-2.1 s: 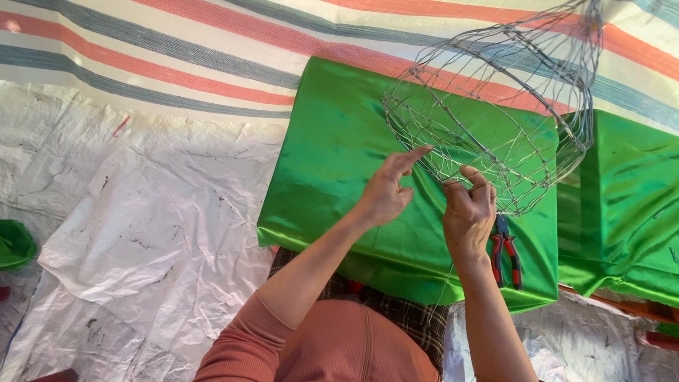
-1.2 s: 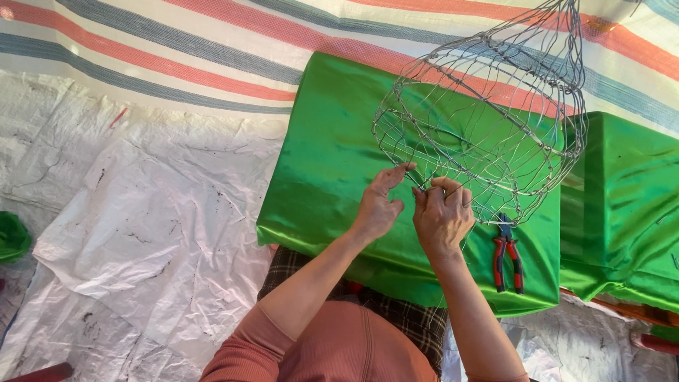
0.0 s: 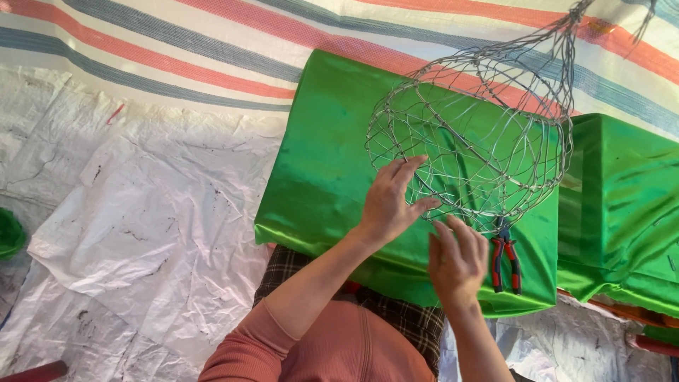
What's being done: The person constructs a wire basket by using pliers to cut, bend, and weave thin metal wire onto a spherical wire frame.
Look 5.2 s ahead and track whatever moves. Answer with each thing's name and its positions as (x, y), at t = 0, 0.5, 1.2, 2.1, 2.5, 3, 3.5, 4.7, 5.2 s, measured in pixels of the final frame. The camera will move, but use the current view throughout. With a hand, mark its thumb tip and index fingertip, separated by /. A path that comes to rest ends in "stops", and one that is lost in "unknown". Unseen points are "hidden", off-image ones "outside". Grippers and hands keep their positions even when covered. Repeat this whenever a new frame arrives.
spherical wire basket frame with hook: (470, 134) (477, 147) (472, 144) (466, 143) (475, 141) (468, 150) (456, 162) stops
left hand: (440, 204)/(425, 158) (425, 192)/(431, 167) (438, 207)/(432, 174) (412, 204)/(424, 179) (375, 199)/(376, 179) (392, 230)/(392, 206) (373, 225)/(363, 193) (384, 192)/(381, 172) (439, 160)/(447, 124)
right hand: (435, 231)/(436, 224) (439, 219)/(456, 218) (438, 207)/(446, 221) (433, 208)/(441, 221) (461, 199)/(467, 215) (444, 219)/(453, 233) (414, 238)/(422, 244) (417, 243)/(422, 247) (417, 243)/(425, 245)

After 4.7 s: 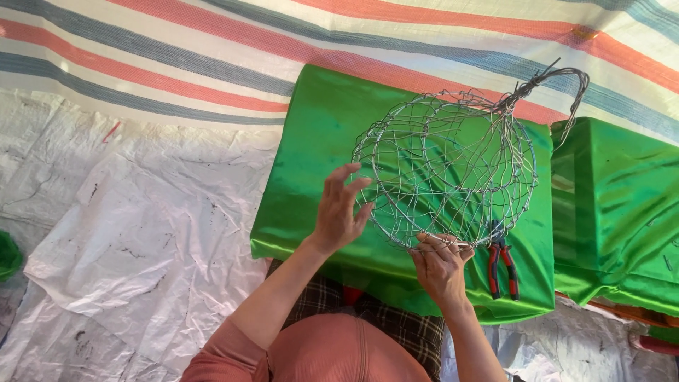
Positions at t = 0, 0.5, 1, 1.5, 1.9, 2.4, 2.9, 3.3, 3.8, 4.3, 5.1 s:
spherical wire basket frame with hook: (446, 170) (446, 169) (447, 170) (447, 172) (449, 169) (432, 143) (431, 129) (418, 140) (407, 148) stops
long thin wire strand: hidden hidden hidden hidden hidden (455, 252) (447, 281) (420, 216) (352, 165) (353, 154) (388, 217)
left hand: (376, 198)/(373, 178) (429, 165)/(435, 130) (418, 157)/(438, 133) (441, 164)/(440, 158) (440, 149)/(441, 146) (438, 133)/(435, 128) (437, 107)/(433, 108) (426, 141)/(420, 115) (357, 187)/(369, 185) (351, 172)/(371, 169) (348, 190)/(365, 176)
right hand: (412, 248)/(417, 252) (412, 247)/(419, 249) (413, 246)/(420, 248) (415, 247)/(421, 249) (419, 245)/(427, 241) (436, 284)/(441, 296) (469, 296)/(453, 298) (460, 299)/(455, 295) (366, 296)/(358, 291) (368, 292)/(357, 290) (418, 268)/(410, 263)

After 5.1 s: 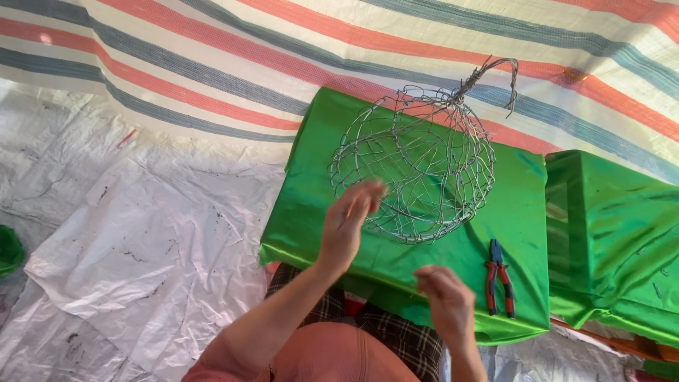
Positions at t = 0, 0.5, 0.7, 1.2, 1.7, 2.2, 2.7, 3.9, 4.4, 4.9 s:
spherical wire basket frame with hook: (414, 164) (414, 164) (414, 164) (414, 164) (414, 164) (424, 165) (426, 165) (433, 161) stops
long thin wire strand: (398, 228) (413, 239) (412, 240) (513, 210) (531, 198) (421, 234) (420, 236) (415, 257) (416, 250) (415, 245)
left hand: (364, 199)/(380, 187) (385, 242)/(389, 226) (389, 245)/(392, 235) (378, 258)/(376, 259) (388, 260)/(389, 260) (427, 245)/(432, 238) (431, 237)/(433, 228) (429, 228)/(433, 226) (423, 228)/(429, 226) (422, 226)/(427, 224)
right hand: (423, 281)/(416, 276) (414, 233)/(415, 233) (407, 234)/(409, 233) (408, 255)/(409, 244) (399, 254)/(391, 249) (400, 278)/(393, 282) (414, 294)/(407, 290) (412, 338)/(403, 341) (406, 296)/(403, 283) (409, 285)/(399, 278)

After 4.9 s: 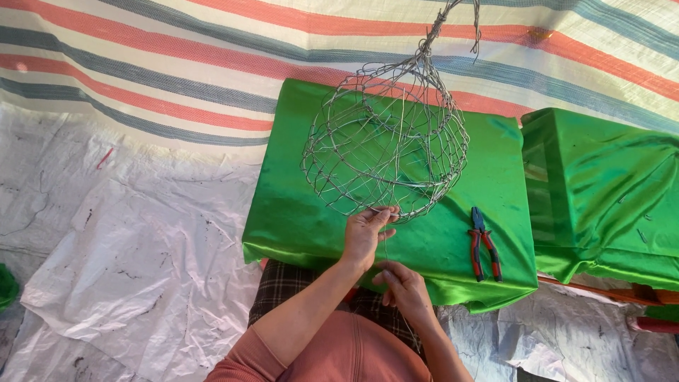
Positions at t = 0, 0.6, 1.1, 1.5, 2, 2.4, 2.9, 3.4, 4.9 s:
long thin wire strand: (386, 231) (383, 234) (383, 233) (377, 243) (377, 244) (382, 225) (391, 209) (390, 209) (368, 238)
left hand: (388, 213)/(394, 209) (374, 237)/(377, 227) (387, 230)/(385, 218) (385, 224)/(382, 226) (381, 222)/(379, 222) (378, 223)/(377, 225) (390, 228)/(382, 219) (390, 230)/(382, 221) (360, 229)/(361, 228)
right hand: (386, 272)/(376, 267) (380, 277)/(373, 273) (373, 275)/(365, 274) (376, 295)/(366, 290) (383, 310)/(376, 312) (423, 251)/(408, 258) (413, 181)/(410, 204) (405, 167)/(405, 158) (381, 275)/(376, 273)

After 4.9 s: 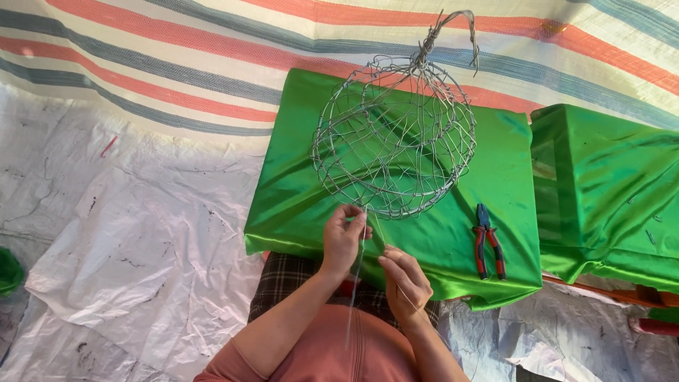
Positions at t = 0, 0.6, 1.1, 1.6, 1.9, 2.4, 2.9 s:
long thin wire strand: (372, 225) (373, 234) (374, 233) (378, 214) (404, 192) (409, 181) (374, 196)
left hand: (365, 216)/(365, 216) (373, 214)/(385, 217) (377, 210)/(386, 215) (374, 212)/(382, 221) (390, 220)/(398, 219) (401, 211)/(403, 207) (373, 210)/(373, 219)
right hand: (385, 262)/(380, 260) (369, 268)/(371, 263) (362, 278)/(363, 266) (385, 200)/(369, 208) (432, 153)/(408, 153) (425, 145)/(414, 138) (472, 244)/(488, 242)

